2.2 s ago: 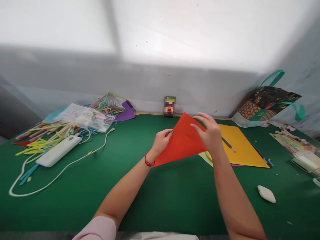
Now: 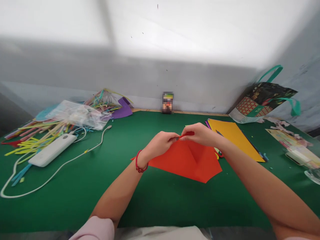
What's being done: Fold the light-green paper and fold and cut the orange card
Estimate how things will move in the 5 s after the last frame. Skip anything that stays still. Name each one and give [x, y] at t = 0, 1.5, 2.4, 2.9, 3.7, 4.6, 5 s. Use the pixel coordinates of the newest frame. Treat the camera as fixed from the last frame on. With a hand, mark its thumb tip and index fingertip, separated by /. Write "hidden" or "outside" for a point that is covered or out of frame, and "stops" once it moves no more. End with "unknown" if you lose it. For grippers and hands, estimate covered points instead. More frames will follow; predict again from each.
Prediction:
orange card: [185, 159] [192, 139] [189, 141] [194, 143] [194, 145] [195, 145] [196, 147]
left hand: [175, 138]/[182, 141] [167, 123]/[167, 125] [181, 138]/[180, 132] [174, 128]/[176, 132] [163, 120]/[166, 124] [158, 118]/[161, 125] [158, 118]/[162, 126]
right hand: [181, 139]/[183, 141] [198, 121]/[201, 125] [193, 123]/[196, 127] [197, 124]/[200, 128] [195, 125]/[198, 129] [194, 126]/[197, 130] [196, 128]/[199, 132]

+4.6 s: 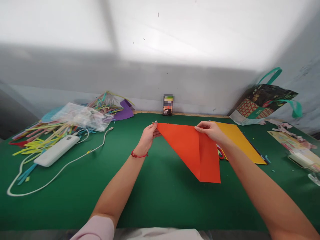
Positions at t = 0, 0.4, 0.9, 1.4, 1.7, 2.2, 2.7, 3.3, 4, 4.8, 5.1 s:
orange card: [195, 147] [196, 148] [196, 149] [191, 145] [188, 142] [180, 137] [177, 137] [176, 139] stops
left hand: [159, 120]/[161, 127] [159, 120]/[162, 128] [159, 121]/[163, 128] [164, 122]/[167, 127] [171, 129]/[171, 131] [169, 118]/[169, 111] [170, 120]/[171, 112] [162, 123]/[166, 120] [166, 119]/[170, 114] [163, 118]/[169, 116] [160, 119]/[166, 119]
right hand: [194, 127]/[197, 132] [196, 129]/[199, 134] [196, 129]/[198, 134] [193, 128]/[196, 132] [189, 125]/[191, 129] stops

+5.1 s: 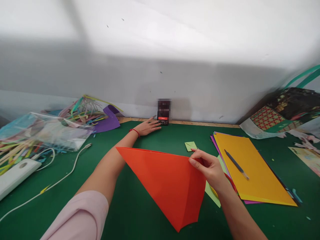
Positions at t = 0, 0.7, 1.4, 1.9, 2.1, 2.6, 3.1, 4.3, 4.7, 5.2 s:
orange card: [170, 183] [169, 183] [169, 184] [152, 192] stops
left hand: [154, 130]/[161, 129] [153, 129]/[161, 130] [157, 125]/[166, 125] [157, 126]/[166, 126] [156, 126]/[166, 125] [153, 127]/[166, 126] [154, 126]/[166, 126] [158, 125]/[165, 121] [157, 117]/[162, 111] [156, 119]/[162, 114]
right hand: [189, 158]/[190, 165] [187, 159]/[190, 165] [185, 160]/[187, 166] [167, 174]/[172, 180] [167, 173]/[172, 181] [167, 174]/[172, 181] [167, 174]/[171, 182] stops

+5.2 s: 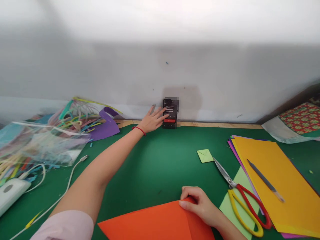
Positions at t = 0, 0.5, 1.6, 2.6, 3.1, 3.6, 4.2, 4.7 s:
left hand: [162, 122]/[168, 115] [167, 129]/[174, 125] [162, 129]/[171, 124] [170, 117]/[177, 110] [170, 127]/[177, 123] [169, 124]/[175, 118] [170, 125]/[176, 118] [171, 120]/[176, 112]

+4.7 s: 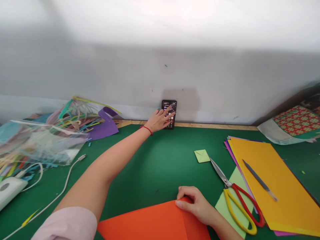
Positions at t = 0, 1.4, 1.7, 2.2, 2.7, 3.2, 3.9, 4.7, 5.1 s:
orange card: [160, 225] outside outside outside outside outside hidden hidden hidden
right hand: [174, 202]/[180, 207] [190, 217]/[191, 219] [194, 222]/[192, 221] [197, 224]/[197, 220] [212, 229]/[212, 229] outside unknown

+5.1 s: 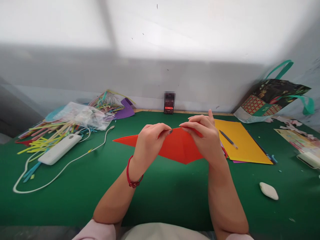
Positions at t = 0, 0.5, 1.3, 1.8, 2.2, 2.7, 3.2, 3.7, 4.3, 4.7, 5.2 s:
orange card: [176, 145] [176, 143] [175, 140] [187, 135] [187, 132] [186, 132] [189, 134] [181, 133] [179, 146] [178, 148] [177, 146]
left hand: [166, 130]/[171, 134] [165, 128]/[168, 133] [173, 129]/[173, 134] [159, 130]/[157, 134] [164, 122]/[163, 122] [157, 115]/[158, 119] [158, 119]/[160, 119] [139, 110]/[137, 108] [168, 130]/[169, 137] stops
right hand: [185, 127]/[179, 128] [187, 123]/[182, 124] [179, 128]/[183, 133] [197, 122]/[201, 127] [208, 119]/[211, 124] [203, 119]/[207, 125] [208, 121]/[211, 126] [191, 122]/[194, 127] [180, 129]/[181, 129] [181, 129]/[182, 129] [180, 128]/[183, 132]

